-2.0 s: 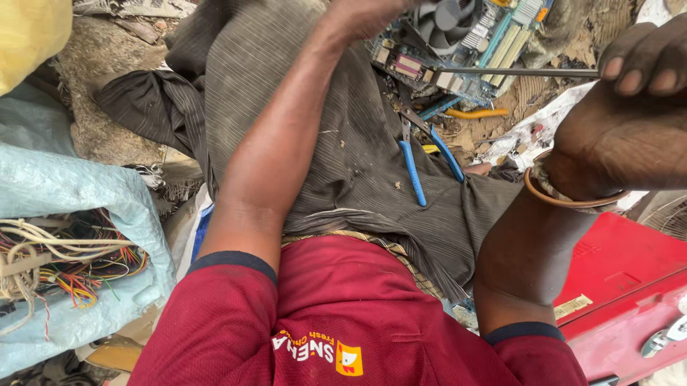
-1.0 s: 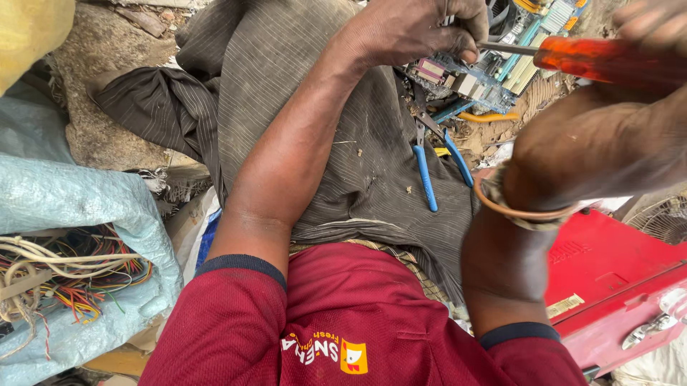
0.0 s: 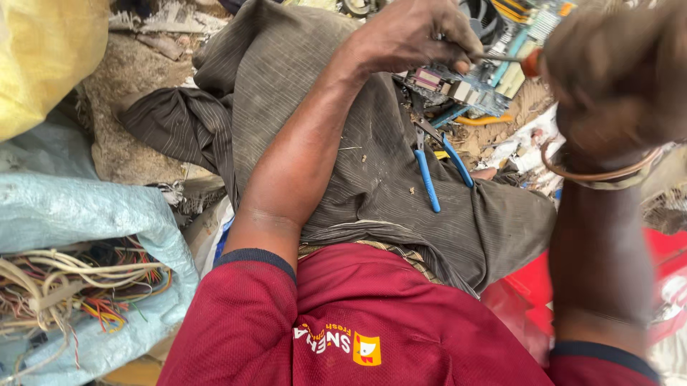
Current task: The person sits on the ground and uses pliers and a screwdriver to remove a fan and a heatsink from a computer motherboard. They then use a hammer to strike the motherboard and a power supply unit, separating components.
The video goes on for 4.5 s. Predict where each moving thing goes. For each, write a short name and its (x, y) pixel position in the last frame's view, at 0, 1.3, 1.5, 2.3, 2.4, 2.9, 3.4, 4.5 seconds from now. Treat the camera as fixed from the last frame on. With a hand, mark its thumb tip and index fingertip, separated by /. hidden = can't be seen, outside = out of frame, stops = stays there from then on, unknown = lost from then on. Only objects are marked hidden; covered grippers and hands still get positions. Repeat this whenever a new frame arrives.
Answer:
red-handled screwdriver: (530, 62) (514, 60) (511, 50) (516, 44) (520, 47) (523, 63) (519, 71) (630, 227)
blue motherboard: (488, 51) (488, 51) (488, 51) (488, 51) (488, 51) (488, 51) (489, 44) (504, 67)
black fan with metal heatsink: (478, 24) (478, 24) (478, 24) (478, 24) (478, 24) (478, 24) (462, 43) (472, 49)
left hand: (466, 70)/(473, 56) (458, 77)/(458, 52) (450, 64)/(448, 46) (450, 61)/(452, 15) (444, 27)/outside (437, 6)/outside (414, 64)/outside (459, 89)/(460, 7)
right hand: (596, 46)/(585, 45) (472, 57)/(491, 47) (468, 63)/(479, 54) (463, 55)/(472, 43) (460, 63)/(472, 49) (470, 64)/(492, 42) (459, 64)/(480, 54) (587, 187)/(616, 186)

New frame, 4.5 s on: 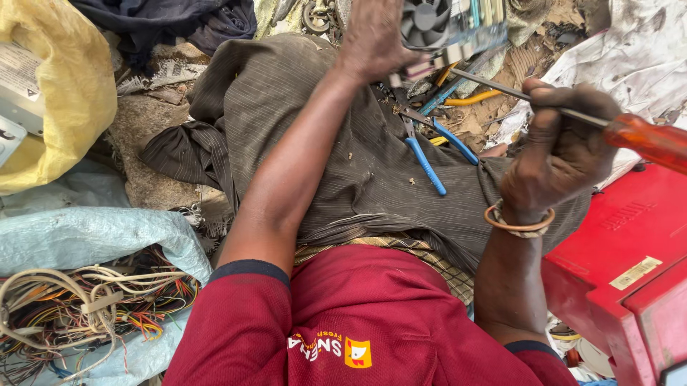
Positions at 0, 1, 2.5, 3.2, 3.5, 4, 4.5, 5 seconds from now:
red-handled screwdriver: (610, 127) (488, 39) (482, 39) (482, 28) (489, 29) (485, 24) (460, 32) (536, 77)
blue motherboard: (451, 19) (447, 21) (447, 21) (447, 21) (447, 21) (447, 21) (447, 21) (453, 5)
black fan with metal heatsink: (425, 17) (428, 54) (428, 54) (428, 54) (428, 54) (428, 54) (428, 54) (430, 61)
left hand: (435, 63)/outside (430, 60)/(433, 46) (432, 64)/(436, 52) (433, 66)/(430, 43) (437, 62)/(429, 49) (434, 65)/(432, 43) (415, 78)/(418, 36) (407, 92)/(446, 22)
right hand: (552, 100)/(578, 87) (441, 39)/(464, 25) (509, 58)/(497, 31) (429, 51)/(444, 35) (436, 41)/(447, 31) (437, 41)/(445, 28) (425, 51)/(437, 32) (480, 74)/(484, 64)

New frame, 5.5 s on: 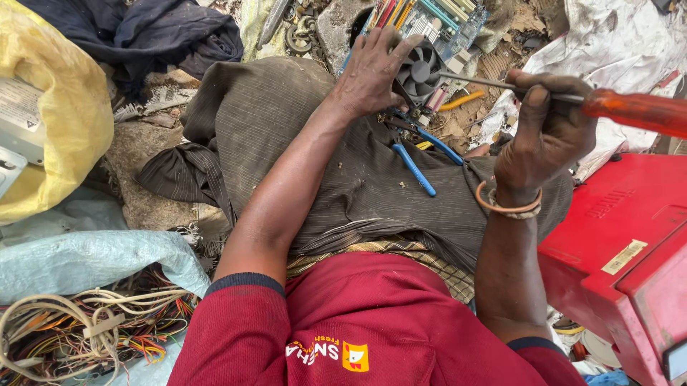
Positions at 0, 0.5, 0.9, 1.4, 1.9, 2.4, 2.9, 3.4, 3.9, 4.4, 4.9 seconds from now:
red-handled screwdriver: (588, 101) (618, 133) (512, 34) (482, 37) (478, 23) (470, 27) (482, 20) (470, 43) (471, 24) (477, 22) (469, 24)
blue motherboard: (427, 27) (403, 39) (390, 30) stops
left hand: (402, 111)/(423, 32) (430, 119)/(442, 46) (422, 57)/(428, 43) (428, 60)/(427, 46) (428, 54)/(426, 42) (424, 55)/(425, 44) (425, 58)/(429, 43) (426, 68)/(412, 43) (422, 57)/(423, 46) (427, 81)/(426, 32) (405, 116)/(417, 36)
right hand: (539, 88)/(545, 83) (570, 103)/(586, 96) (459, 27)/(471, 26) (426, 32)/(442, 31) (453, 25)/outside outside/(523, 9) (488, 22)/(487, 3) (416, 32)/(427, 25) (428, 39)/(437, 20) (430, 30)/(442, 23) (424, 39)/(436, 29)

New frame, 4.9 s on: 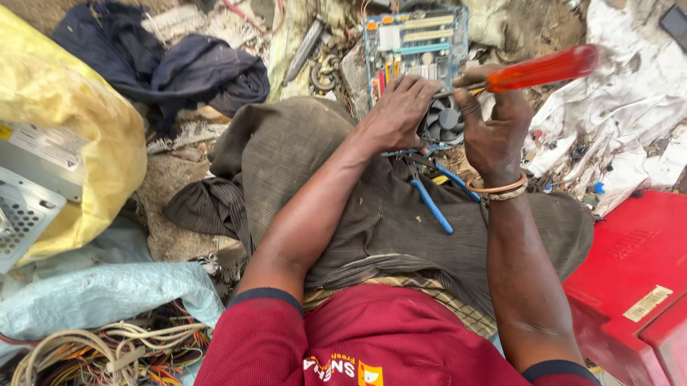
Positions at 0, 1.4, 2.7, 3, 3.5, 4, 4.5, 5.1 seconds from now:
red-handled screwdriver: (497, 81) (630, 127) (506, 105) (515, 103) (513, 101) (516, 105) (511, 90) (520, 92)
left hand: (425, 154)/(440, 80) (424, 138)/(456, 78) (456, 119)/(457, 104) (455, 118)/(460, 111) (457, 119)/(455, 106) (456, 118)/(456, 106) (466, 108)/(467, 95) (457, 123)/(450, 88)
right hand: (451, 92)/(463, 84) (607, 119)/(621, 115) (479, 114)/(492, 107) (631, 98)/(588, 102) (538, 96)/(572, 94) (553, 129)/(552, 99) (483, 98)/(495, 95) (475, 107)/(488, 97)

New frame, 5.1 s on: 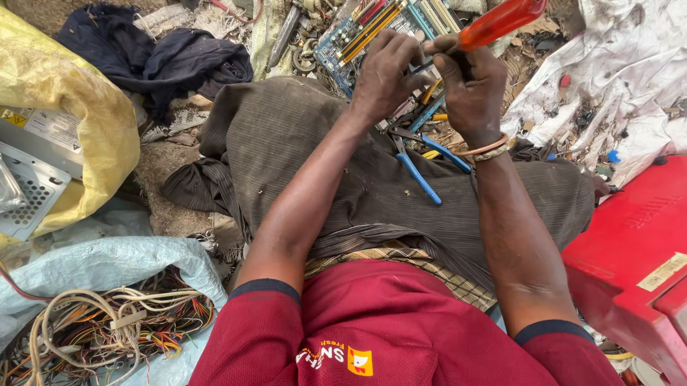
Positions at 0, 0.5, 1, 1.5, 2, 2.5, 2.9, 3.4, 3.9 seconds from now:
red-handled screwdriver: (470, 36) (475, 41) (479, 44) (473, 37) (480, 44) (507, 46) (616, 17) (483, 65) (483, 65)
black fan with metal heatsink: (408, 70) (389, 71) (391, 68) (387, 67) (386, 68) (389, 65) (366, 44) (428, 73) (440, 117)
left hand: (433, 88)/(421, 52) (404, 101)/(394, 35) (403, 99)/(393, 37) (406, 100)/(391, 34) (404, 99)/(385, 36) (408, 94)/(386, 31) (402, 70)/(356, 8) (424, 84)/(396, 32) (386, 70)/(433, 69)
right hand: (430, 59)/(441, 47) (435, 55)/(443, 45) (430, 58)/(442, 47) (430, 56)/(438, 41) (430, 59)/(441, 46) (435, 52)/(448, 41) (533, 39)/(533, 24) (442, 107)/(449, 58) (423, 149)/(474, 92)

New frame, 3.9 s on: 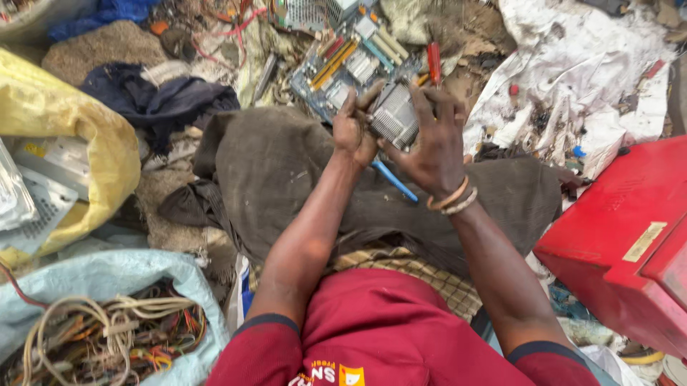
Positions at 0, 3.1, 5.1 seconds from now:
blue motherboard: (354, 66) (361, 100) (308, 69)
black fan with metal heatsink: (395, 114) (407, 137) (407, 137)
left hand: (348, 85)/(388, 80) (325, 76)/(317, 75) (326, 78)/(294, 41)
right hand: (386, 143)/(413, 82) (388, 89)/(418, 75) (565, 154)/(567, 147)

